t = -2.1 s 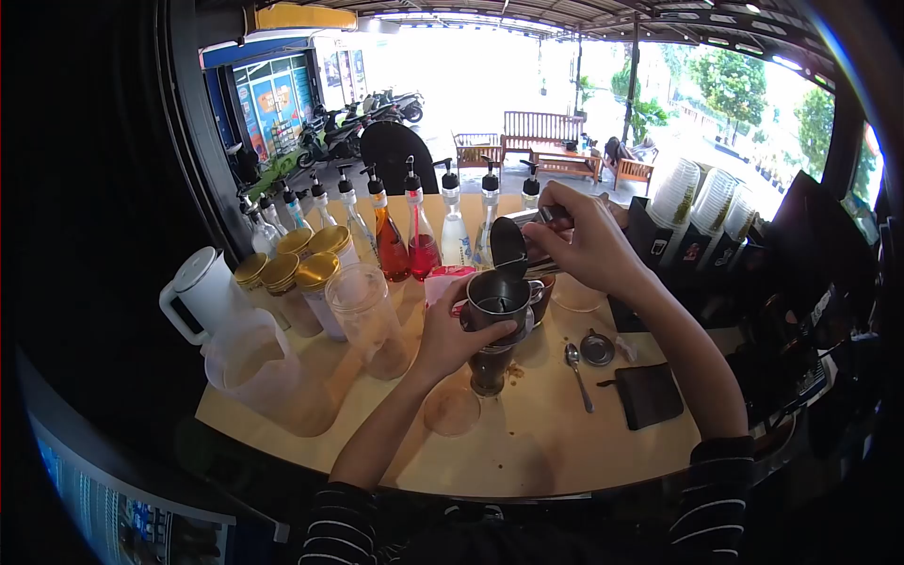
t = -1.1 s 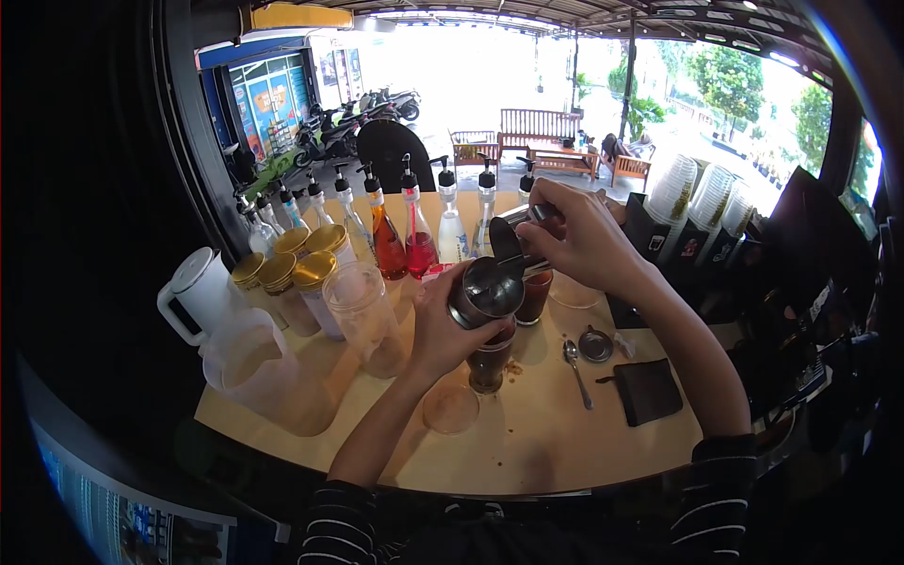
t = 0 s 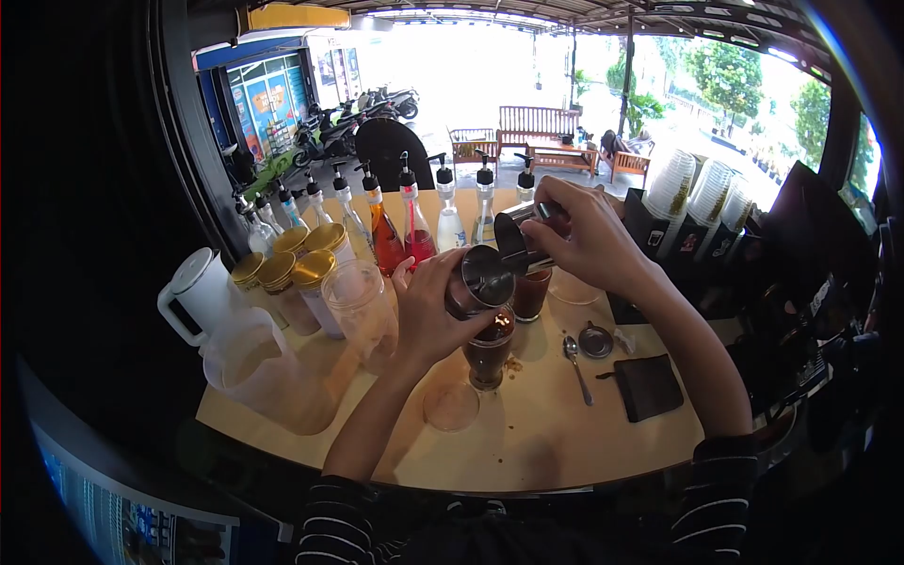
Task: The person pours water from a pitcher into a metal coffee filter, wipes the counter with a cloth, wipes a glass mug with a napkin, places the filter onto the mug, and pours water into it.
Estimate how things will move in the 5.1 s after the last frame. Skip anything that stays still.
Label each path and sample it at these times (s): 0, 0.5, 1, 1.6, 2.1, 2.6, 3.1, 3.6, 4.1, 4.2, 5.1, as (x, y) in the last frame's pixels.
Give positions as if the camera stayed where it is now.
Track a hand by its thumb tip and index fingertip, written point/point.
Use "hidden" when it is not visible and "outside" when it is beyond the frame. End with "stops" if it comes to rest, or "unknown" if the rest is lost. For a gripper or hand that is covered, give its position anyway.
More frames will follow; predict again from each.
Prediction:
metal coffee filter: (480, 282) (476, 278) (470, 268) (474, 272) (486, 284) (491, 294) (489, 296) (490, 300) (490, 308) (482, 304) (482, 304)
small steel pitcher: (525, 239) (547, 229) (579, 315) (549, 356) (541, 359) (537, 360) (537, 360) (536, 360) (538, 359) (538, 359) (548, 369)
tall clear plastic jar: (362, 315) (362, 315) (362, 315) (362, 315) (362, 315) (362, 315) (362, 315) (362, 315) (362, 315) (362, 315) (381, 334)
left hand: (494, 313)/(466, 249) (497, 307)/(464, 250) (486, 289)/(455, 242) (487, 296)/(450, 245) (501, 307)/(475, 255) (508, 316)/(473, 265) (505, 316)/(467, 266) (505, 316)/(469, 270) (500, 326)/(456, 274) (482, 328)/(426, 279) (397, 369)/(351, 326)
right hand: (531, 232)/(546, 212) (562, 206)/(581, 207) (603, 295)/(612, 304) (579, 341)/(584, 348) (574, 350)/(580, 360) (573, 351)/(577, 361) (573, 353)/(576, 360) (573, 353)/(575, 359) (573, 354)/(574, 358) (573, 352)/(574, 354) (390, 336)/(388, 337)

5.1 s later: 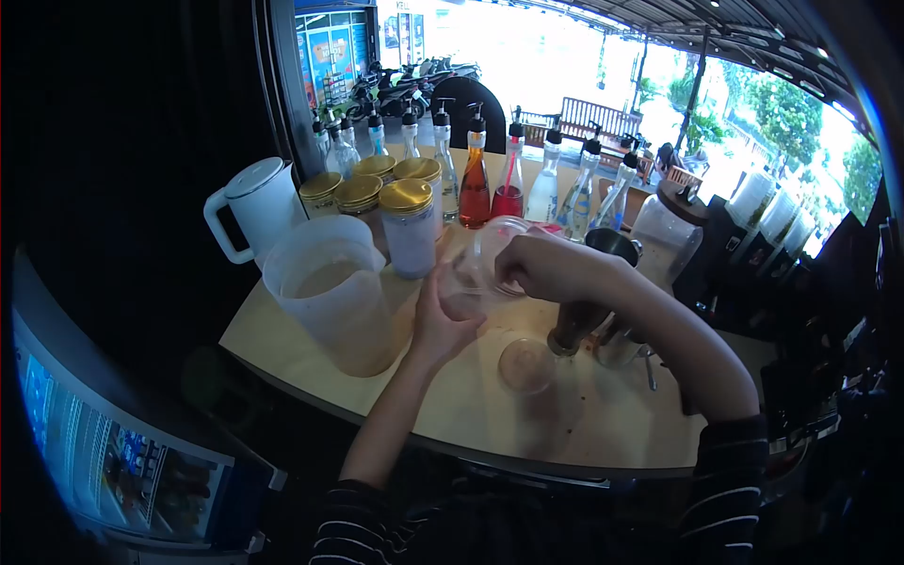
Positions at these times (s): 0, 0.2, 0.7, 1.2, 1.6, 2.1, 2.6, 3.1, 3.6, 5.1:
tall clear plastic jar: (475, 275) (495, 284) (497, 283) (497, 284) (492, 281) (485, 278) (487, 274) (464, 256) stops
white plastic spoon: (476, 261) hidden hidden hidden hidden (478, 293) (527, 240) (644, 239) (643, 245) (619, 267)
left hand: (483, 317)/(442, 262) (486, 322)/(456, 263) (483, 320)/(451, 260) (483, 320)/(449, 259) (481, 318)/(447, 257) (479, 316)/(443, 259) (488, 314)/(448, 264) (494, 311)/(461, 272) stops
right hand: (512, 272)/(505, 273) (494, 304)/(486, 295) (485, 302)/(489, 298) (503, 309)/(487, 303) (507, 304)/(498, 296) (525, 282)/(518, 285) (568, 236)/(556, 225) (687, 245)/(677, 235) (682, 255)/(678, 238) (674, 294)/(665, 259)

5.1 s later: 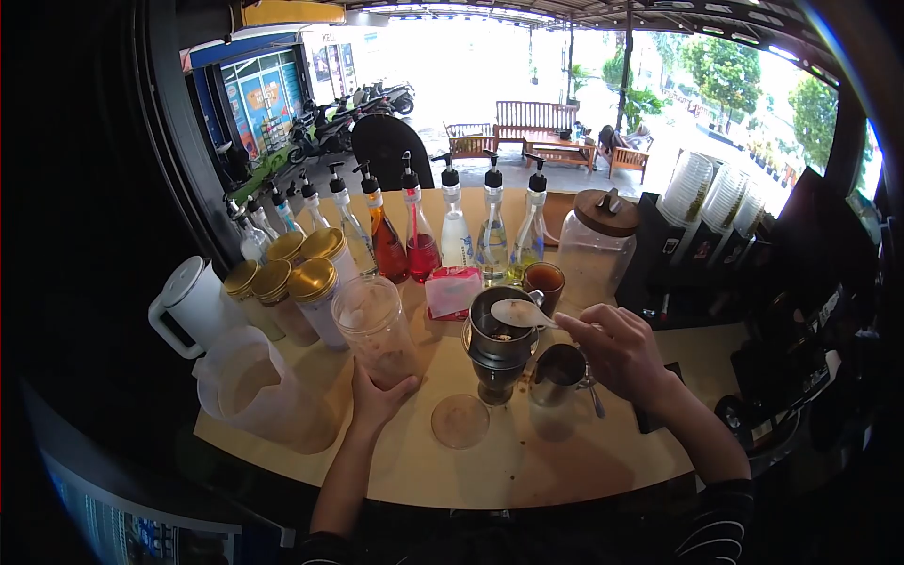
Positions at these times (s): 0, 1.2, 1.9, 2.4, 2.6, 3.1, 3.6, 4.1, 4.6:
small steel pitcher: (558, 374) (558, 374) (555, 374) (584, 362) (592, 325) (557, 271) (540, 267) stops
white plastic spoon: (528, 315) (382, 358) stops
left hand: (415, 380)/(377, 342) (391, 378)/(333, 346) (529, 353)/(492, 289) (528, 358)/(493, 300) (527, 360)/(490, 299) (528, 363)/(493, 301) (525, 361)/(493, 302) (527, 361)/(494, 301) (523, 353)/(492, 294)
right hand: (582, 348)/(561, 318) (518, 324)/(509, 301) (589, 381)/(591, 385) (620, 365)/(627, 363) (634, 323)/(641, 316) (570, 272)/(590, 255) (549, 271)/(568, 259) (544, 272)/(565, 253) (553, 263)/(566, 243)

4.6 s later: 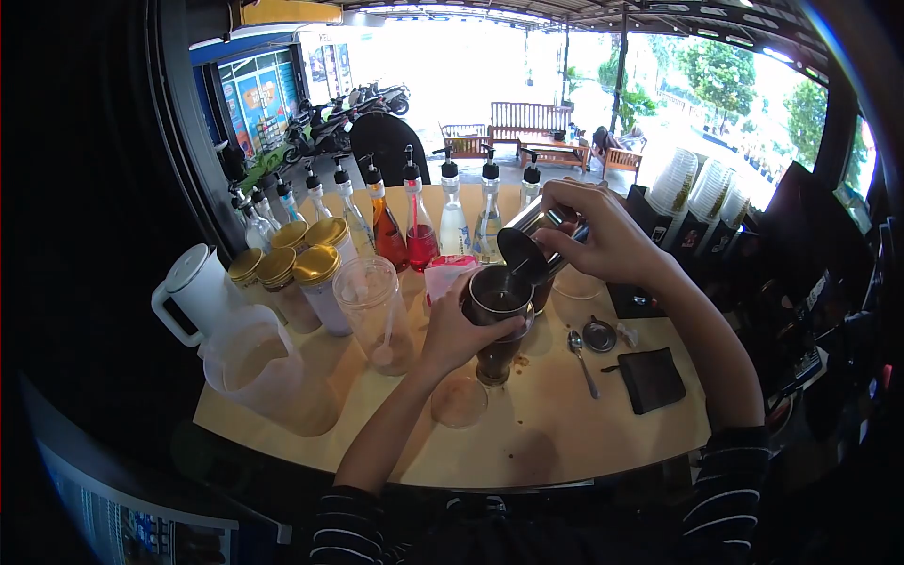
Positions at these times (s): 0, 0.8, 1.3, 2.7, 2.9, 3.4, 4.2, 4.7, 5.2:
metal coffee filter: (499, 301) (501, 294) (503, 295) (504, 283) (509, 291) (505, 298) stops
small steel pitcher: (537, 243) (523, 236) (518, 234) (600, 332) (586, 360) (572, 371) (516, 400) (357, 405) (343, 420)
left hand: (521, 324)/(490, 272) (522, 322)/(490, 257) (522, 323)/(489, 260) (526, 299)/(492, 252) (533, 307)/(497, 261) (529, 316)/(488, 271) (380, 391)/(347, 363) (197, 360)/(224, 335) (216, 327)/(232, 312)
right hand: (547, 235)/(557, 218) (530, 233)/(542, 213) (521, 230)/(523, 214) (619, 308)/(630, 312) (606, 338)/(617, 342) (593, 353)/(603, 359) (551, 371)/(559, 372) (395, 377)/(406, 383) (379, 395)/(394, 405)

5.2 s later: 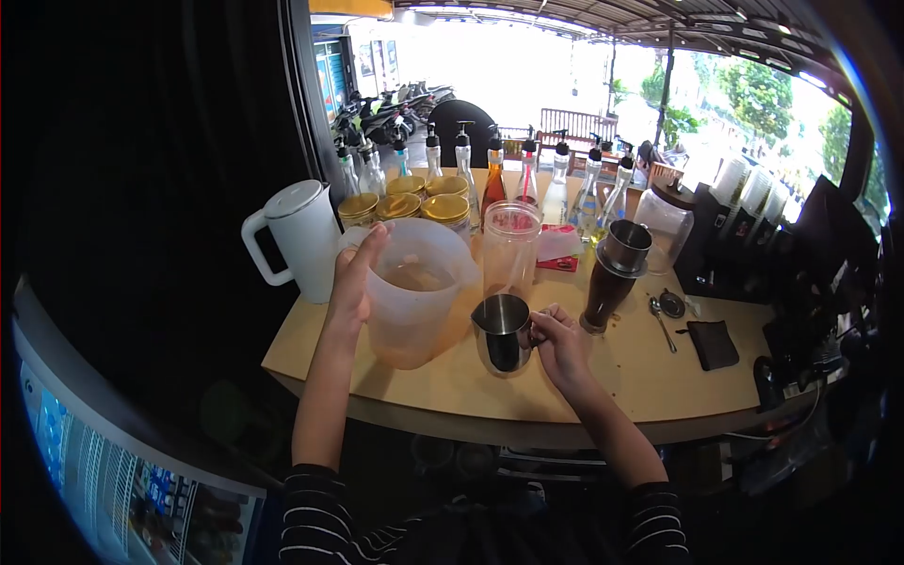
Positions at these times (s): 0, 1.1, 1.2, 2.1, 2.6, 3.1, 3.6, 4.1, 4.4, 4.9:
small steel pitcher: (503, 332) (497, 344) (498, 345) (496, 348) (497, 348) (497, 348) (497, 348) (521, 350) (586, 343) (697, 275)
left hand: (378, 230)/(385, 225) (413, 252)/(396, 229) (416, 255)/(396, 230) (415, 259)/(391, 233) (417, 260)/(391, 232) (407, 254)/(391, 229) (385, 241)/(379, 228) (353, 239)/(364, 234) (373, 313)/(357, 299) (625, 272)/(603, 235)
right hand: (534, 312)/(547, 322) (524, 331)/(535, 339) (523, 331)/(534, 339) (526, 336)/(535, 341) (524, 338)/(536, 342) (527, 336)/(535, 343) (527, 336)/(536, 345) (553, 337)/(560, 341) (619, 329)/(623, 332) (720, 260)/(725, 261)

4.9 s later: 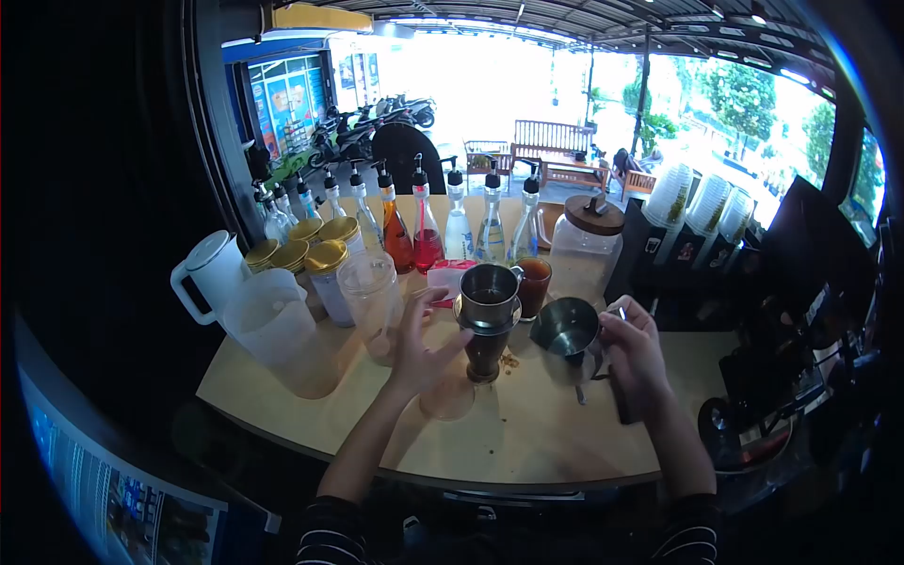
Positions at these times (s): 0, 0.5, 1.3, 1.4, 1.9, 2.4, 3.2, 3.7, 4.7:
metal coffee filter: (487, 297) (488, 291) (486, 285) (487, 285) (489, 284) (479, 274) (482, 261) (484, 269) (488, 287)
small steel pitcher: (568, 336) (559, 246) (526, 228) (523, 227) (525, 218) (530, 221) (559, 329) (544, 357) (548, 366)
left hand: (470, 332)/(444, 290) (503, 317)/(479, 262) (497, 312)/(477, 253) (498, 314)/(480, 255) (499, 311)/(480, 252) (493, 300)/(473, 244) (495, 282)/(473, 234) unknown
right hand: (605, 316)/(614, 316) (588, 234)/(603, 233) (551, 212)/(568, 210) (548, 209)/(567, 207) (551, 204)/(570, 200) (564, 204)/(582, 206) (586, 318)/(601, 319) (570, 347)/(576, 350) (564, 361)/(569, 361)

